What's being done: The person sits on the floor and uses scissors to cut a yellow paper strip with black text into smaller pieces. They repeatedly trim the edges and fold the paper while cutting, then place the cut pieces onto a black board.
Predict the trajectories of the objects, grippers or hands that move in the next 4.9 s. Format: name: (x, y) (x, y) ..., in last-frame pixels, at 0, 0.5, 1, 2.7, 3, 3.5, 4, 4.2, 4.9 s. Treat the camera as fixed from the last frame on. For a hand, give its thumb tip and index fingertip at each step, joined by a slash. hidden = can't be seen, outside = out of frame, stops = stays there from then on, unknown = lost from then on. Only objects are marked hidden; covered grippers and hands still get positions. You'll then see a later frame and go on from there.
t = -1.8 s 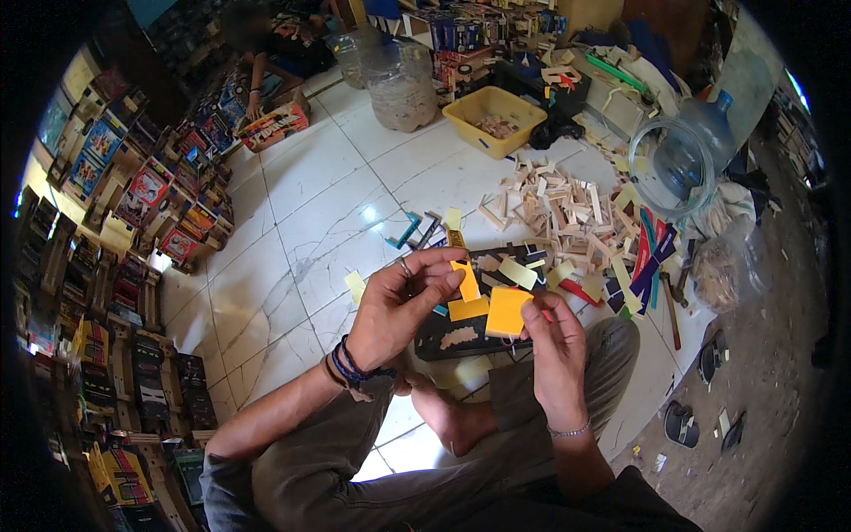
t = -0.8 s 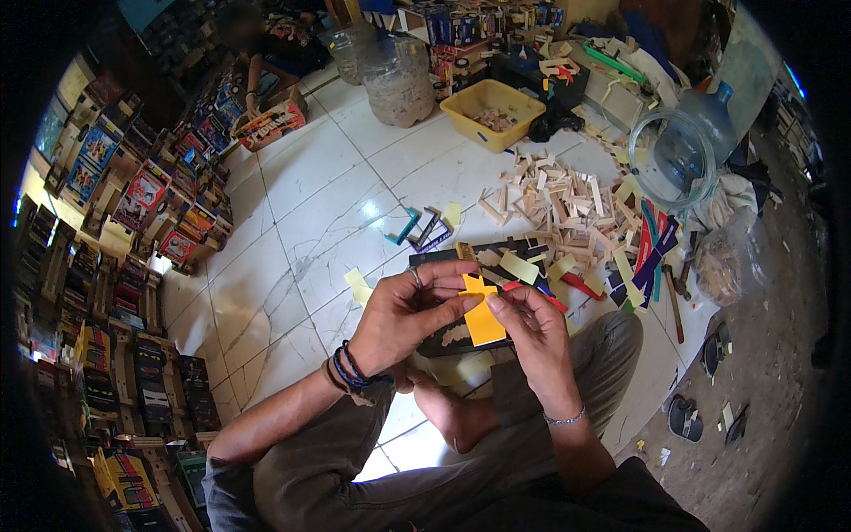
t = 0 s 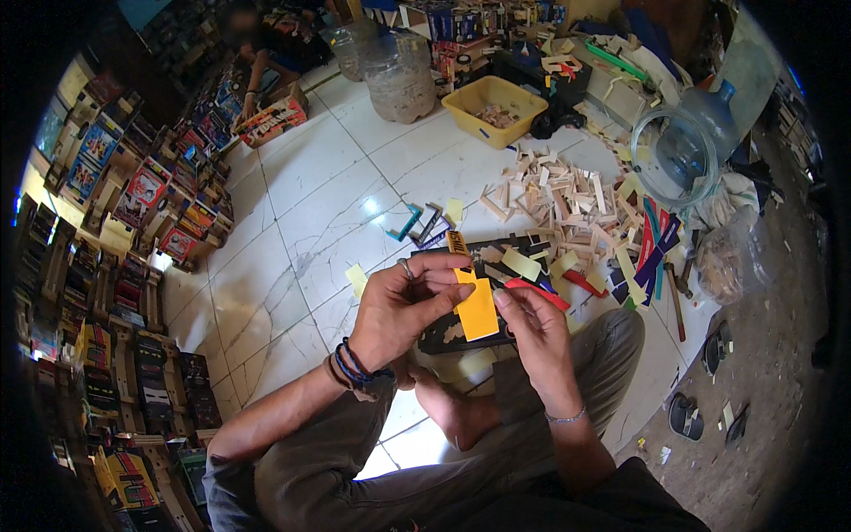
yellow paper strip with black text: (460, 258) (460, 256) (474, 252) (455, 371) (427, 351) (422, 349) (425, 345) (426, 343) (431, 333)
yellow paper rectangle with white back: (477, 310) (472, 311) (485, 292) (444, 325) (441, 319) (443, 321) (445, 318) stops
red utility knife: (537, 293) (537, 293) hidden (486, 330) (488, 337) (481, 334) (477, 334) (477, 332) (486, 332)
left hand: (461, 297)/(464, 261) (461, 296)/(460, 251) (428, 287)/(458, 248) (435, 337)/(428, 333) (434, 337)/(418, 327) (433, 339)/(400, 310) (435, 338)/(407, 307) (439, 340)/(415, 306) (437, 335)/(411, 297)
right hand: (499, 297)/(496, 296) (472, 309)/(478, 297) (497, 311)/(499, 295) (498, 346)/(494, 329) (494, 360)/(476, 333) (491, 358)/(465, 329) (492, 355)/(464, 328) (494, 351)/(463, 326) (509, 343)/(469, 323)

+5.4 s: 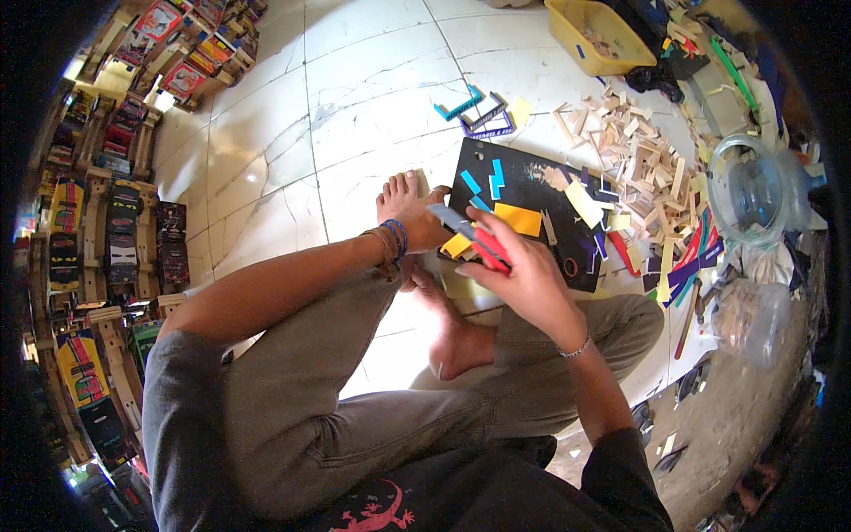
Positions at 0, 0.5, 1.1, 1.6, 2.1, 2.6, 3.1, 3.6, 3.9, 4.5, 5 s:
yellow paper strip with black text: (456, 245) (479, 212) (474, 192) (490, 217) (485, 204) (488, 203) (490, 202) stops
yellow paper rectangle with white back: (480, 225) (483, 233) (478, 238) (457, 238) stops
red utility knife: (481, 247) (523, 221) (532, 262) (524, 266) (499, 264) (492, 256) (492, 256) (499, 260) (494, 257) stops
left hand: (447, 232)/(441, 191) (444, 192)/(452, 169) (477, 207)/(479, 191) (478, 212)/(488, 203) (485, 217)/(479, 203) (487, 219)/(478, 205) (480, 220)/(474, 205) (479, 225)/(483, 205) (479, 222)/(480, 204) (479, 227)/(487, 199) (480, 230)/(489, 199)
right hand: (469, 268)/(485, 211) (495, 224)/(501, 226) (536, 221)/(512, 218) (528, 285)/(518, 247) (506, 285)/(492, 240) (504, 283)/(489, 240) (505, 283)/(488, 242) (509, 283)/(485, 238) (506, 280)/(483, 238) (507, 284)/(486, 242) (507, 290)/(492, 247)

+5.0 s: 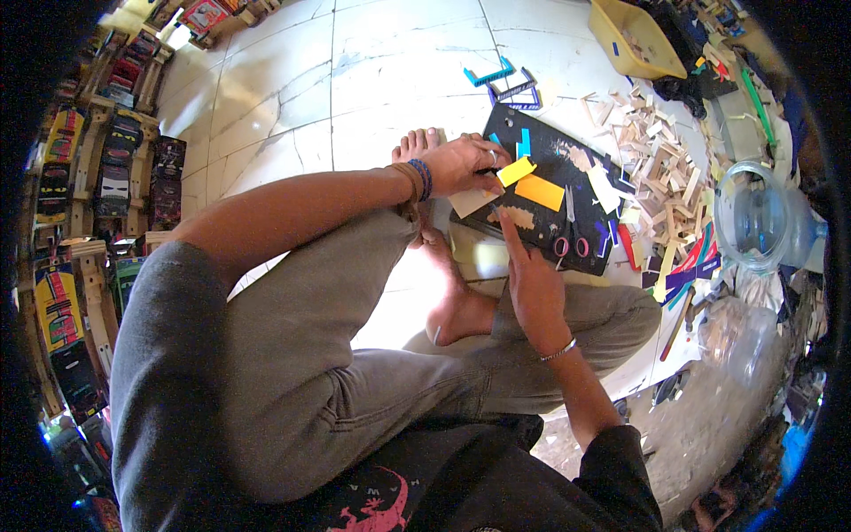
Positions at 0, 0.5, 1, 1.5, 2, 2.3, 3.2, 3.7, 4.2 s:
yellow paper strip with black text: (516, 172) (505, 168) (476, 136) (468, 138) (485, 145) (489, 146) (490, 144) stops
yellow paper rectangle with white back: (472, 201) (475, 197) (471, 194) (479, 196) (491, 193) stops
red utility knife: (504, 223) (550, 226) (542, 217) (535, 208) (521, 215) (515, 214) (512, 208) stops
left hand: (496, 196)/(509, 168) (498, 173)/(496, 163) (474, 159)/(463, 150) (472, 162)/(457, 153) (486, 171)/(472, 140) stops
right hand: (514, 261)/(507, 215) (548, 246)/(565, 205) (528, 228)/(540, 204) (516, 200)/(517, 205) (522, 233)/(530, 194) (518, 234)/(524, 192) (518, 232)/(518, 192) (520, 233)/(516, 187) (522, 240)/(519, 192)

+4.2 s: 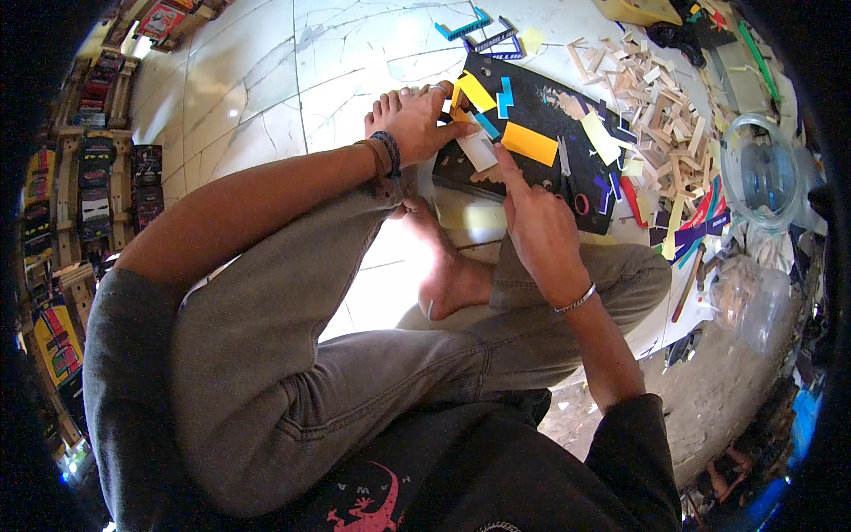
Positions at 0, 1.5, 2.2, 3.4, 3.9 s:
yellow paper strip with black text: (472, 93) (466, 82) (470, 81) (465, 78) (464, 77)
yellow paper rectangle with white back: (479, 149) (476, 135) stops
red utility knife: (501, 160) (492, 150) (488, 145) (485, 142) (497, 156)
left hand: (471, 132)/(451, 97) (470, 117)/(452, 91) stops
right hand: (514, 200)/(505, 148) (505, 179)/(495, 137) (504, 174)/(490, 135) (505, 180)/(489, 135) (515, 197)/(501, 148)

